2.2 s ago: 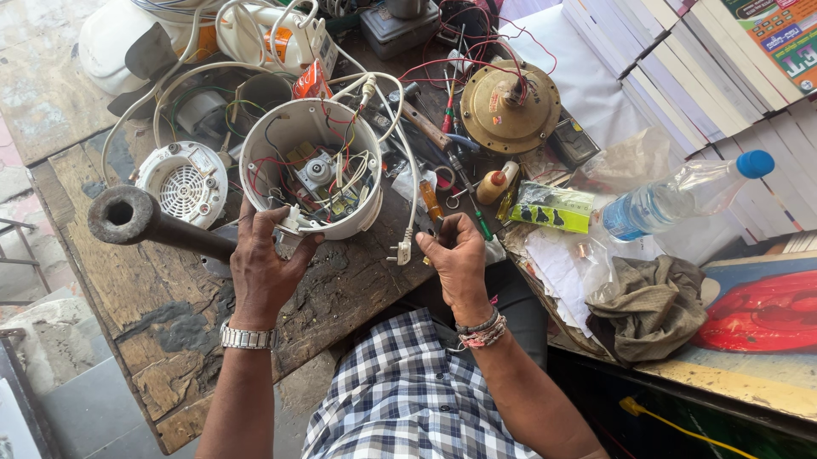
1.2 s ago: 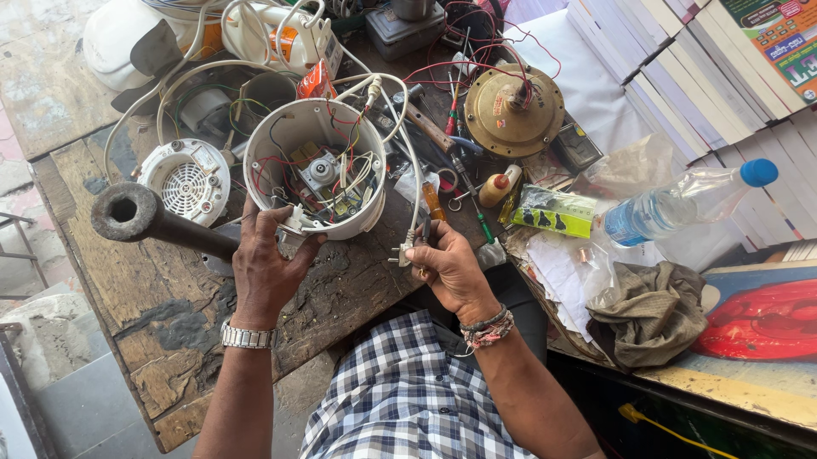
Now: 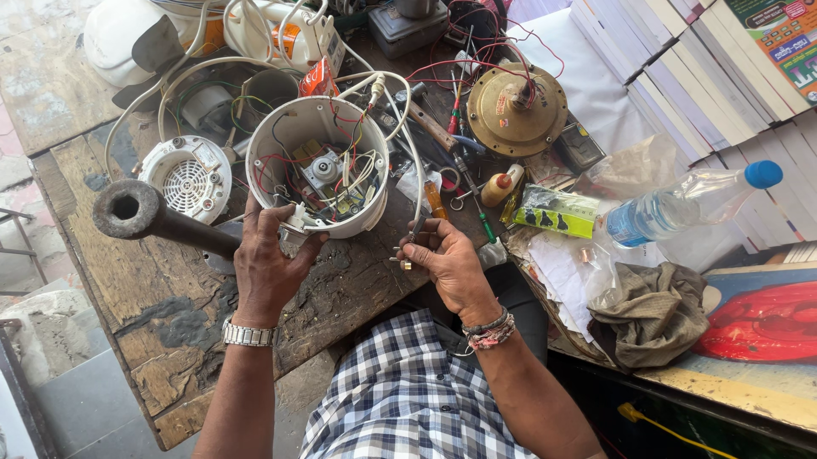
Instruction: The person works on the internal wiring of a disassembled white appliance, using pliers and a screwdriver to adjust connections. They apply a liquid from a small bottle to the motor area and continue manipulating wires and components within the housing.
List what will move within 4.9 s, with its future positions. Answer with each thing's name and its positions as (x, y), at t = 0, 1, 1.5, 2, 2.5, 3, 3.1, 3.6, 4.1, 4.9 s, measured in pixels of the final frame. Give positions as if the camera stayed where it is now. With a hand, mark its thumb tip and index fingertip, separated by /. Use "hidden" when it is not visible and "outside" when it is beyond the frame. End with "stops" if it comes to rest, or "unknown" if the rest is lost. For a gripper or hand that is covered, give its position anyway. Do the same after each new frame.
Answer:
white round appliance housing with motor: (318, 168) (321, 168) (328, 171) (329, 169) (331, 173) (333, 173) (329, 172) (337, 176) (336, 191) (332, 189)
small dark tool with brass end: (414, 244) (481, 225) (470, 227) (456, 229) (456, 229) hidden hidden hidden hidden hidden
white power cord with plug: (416, 161) (416, 161) (416, 161) (416, 161) (416, 161) (416, 161) (416, 161) (416, 161) (394, 107) (392, 127)
small white plastic switch: (300, 219) (300, 221) (312, 224) (319, 223) (297, 212) (365, 213) (378, 200) (392, 180) hidden hidden
left hand: (326, 235)/(290, 211) (327, 233)/(292, 208) (336, 236)/(302, 216) (343, 240)/(307, 215) (295, 212)/(293, 199) (403, 296)/(367, 231) (414, 303)/(400, 242) (302, 182)/(270, 149) (335, 171)/(319, 114) (308, 169)/(303, 159)
right hand: (411, 246)/(412, 227) (476, 225)/(481, 209) (417, 215)/(417, 195) (376, 235)/(363, 214) (364, 265)/(343, 233) (414, 202)/(409, 171) (401, 205)/(407, 172) (386, 193)/(403, 147) (341, 138)/(333, 135) (339, 153)/(333, 156)

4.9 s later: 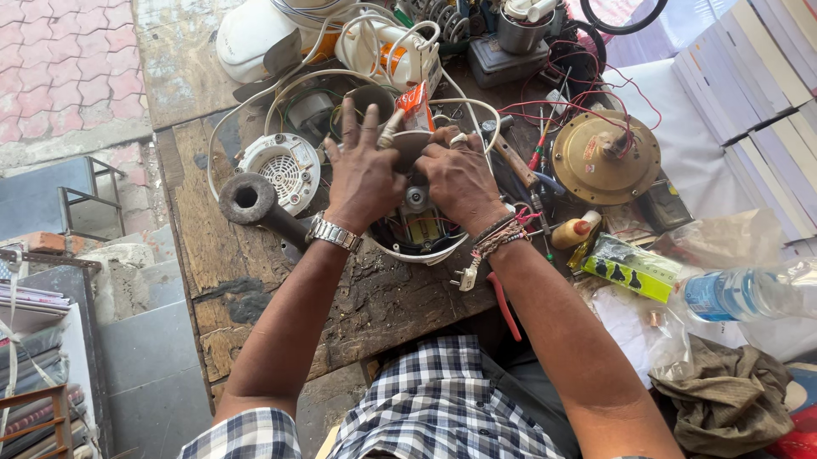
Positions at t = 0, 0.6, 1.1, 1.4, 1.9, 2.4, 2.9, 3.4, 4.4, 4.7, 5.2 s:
left hand: (396, 179)/(392, 169) (398, 172)/(392, 166) (395, 185)/(393, 171) (395, 177)/(399, 161) (400, 178)/(387, 158) (393, 186)/(392, 168) (398, 184)/(402, 154) (403, 172)/(401, 152) (399, 162)/(402, 138) (405, 163)/(405, 135) (399, 165)/(399, 145)
right hand: (431, 169)/(424, 171) (427, 166)/(419, 165) (416, 158)/(413, 170) (416, 162)/(415, 172) (415, 161)/(412, 167) (414, 162)/(414, 171) (413, 164)/(412, 168) (417, 157)/(410, 147) (418, 157)/(411, 109) (416, 159)/(410, 111) (416, 151)/(409, 116)

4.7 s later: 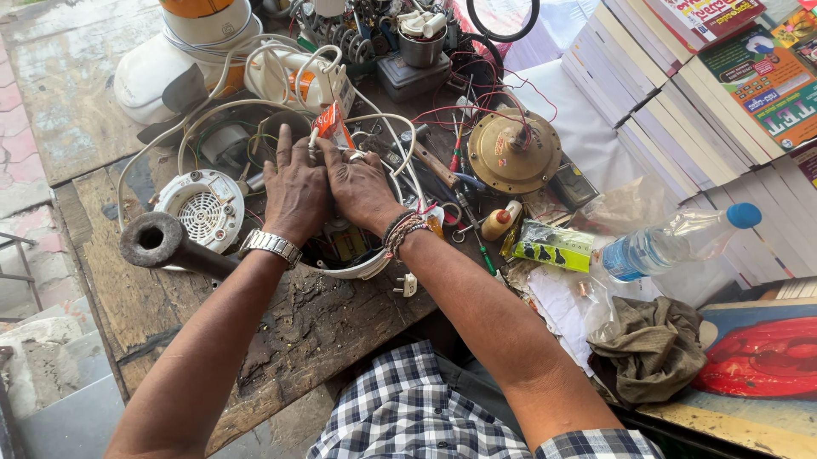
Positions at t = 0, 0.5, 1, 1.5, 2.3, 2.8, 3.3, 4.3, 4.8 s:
left hand: (331, 187)/(325, 161) (325, 190)/(322, 171) (305, 170)/(297, 164) (303, 165)/(295, 162) stops
right hand: (340, 182)/(324, 137) (338, 174)/(325, 142) (341, 175)/(322, 140) (336, 175)/(329, 167) (329, 184)/(329, 184) (327, 175)/(330, 178) (328, 172)/(331, 176) (329, 182)/(333, 184) (322, 160)/(328, 163)

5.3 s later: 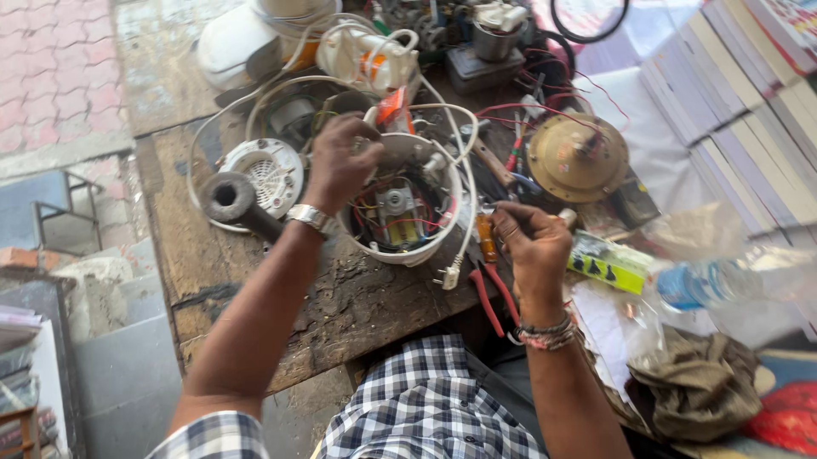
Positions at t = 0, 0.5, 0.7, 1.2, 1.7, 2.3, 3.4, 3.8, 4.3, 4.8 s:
small dark tool with brass end: hidden (474, 281) (480, 295) (475, 292) (475, 292) (468, 299) (516, 273) (527, 263) (511, 255) (511, 255)
white power cord with plug: (467, 168) (485, 182) stops
left hand: (376, 144)/(372, 130) (475, 292)/(476, 274) (471, 281)/(475, 282) (461, 278)/(468, 282) (460, 277)/(466, 283) (458, 281)/(467, 282) (445, 282)/(448, 291) (417, 287)/(425, 292) (353, 274)/(402, 276) (308, 274)/(337, 268)
right hand: (498, 213)/(500, 203) (491, 287)/(484, 281) (484, 292)/(479, 287) (479, 293)/(474, 287) (479, 290)/(472, 289) (471, 292)/(479, 286) (525, 273)/(531, 270) (543, 253)/(545, 250) (437, 350)/(420, 297) (345, 364)/(339, 325)

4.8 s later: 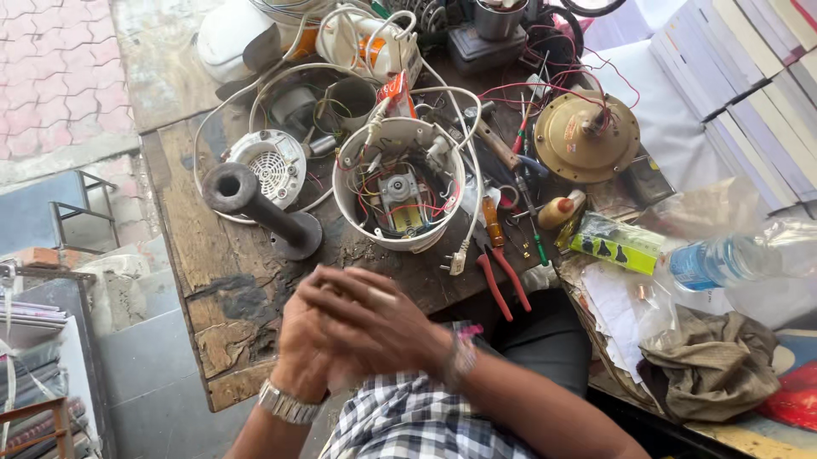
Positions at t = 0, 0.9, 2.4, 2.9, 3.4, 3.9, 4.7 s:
white round appliance housing with motor: (398, 184) (398, 184) (383, 158) stops
left hand: (304, 265)/(334, 259) (332, 266)/(369, 266) (388, 196)/(349, 184) (386, 194)/(348, 181) (389, 196)/(351, 180) stops
right hand: (337, 355)/(329, 316) (358, 320)/(352, 277) (433, 210)/(401, 210) (433, 211)/(404, 212) stops

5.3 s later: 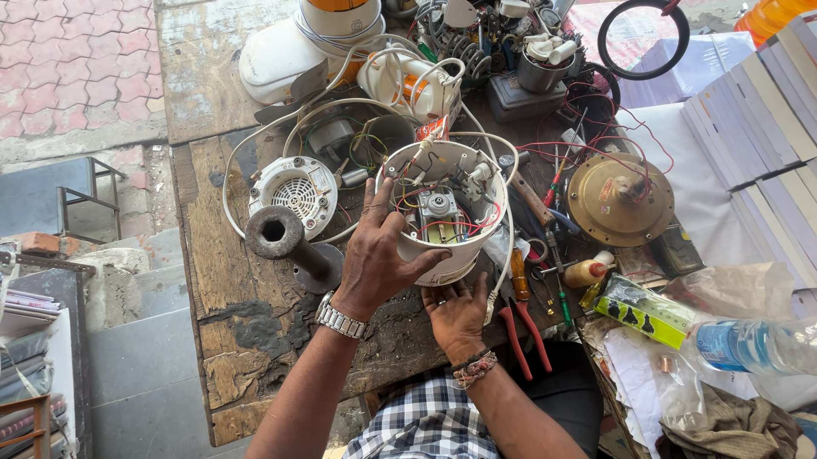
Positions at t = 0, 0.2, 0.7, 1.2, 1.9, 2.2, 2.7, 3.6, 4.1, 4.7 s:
tan squeeze bottle with red nozzle: (585, 274) (585, 274) (585, 274) (585, 274) (588, 270) (603, 276) (548, 219) (507, 203) stops
right hand: (486, 273)/(449, 268) (479, 275)/(439, 271) (479, 272)/(433, 264) (551, 327)/(544, 321) (570, 280)/(603, 277) (587, 273)/(614, 275) (539, 229)/(585, 193) (493, 213)/(528, 182) (496, 213)/(531, 181) (498, 210)/(535, 180)

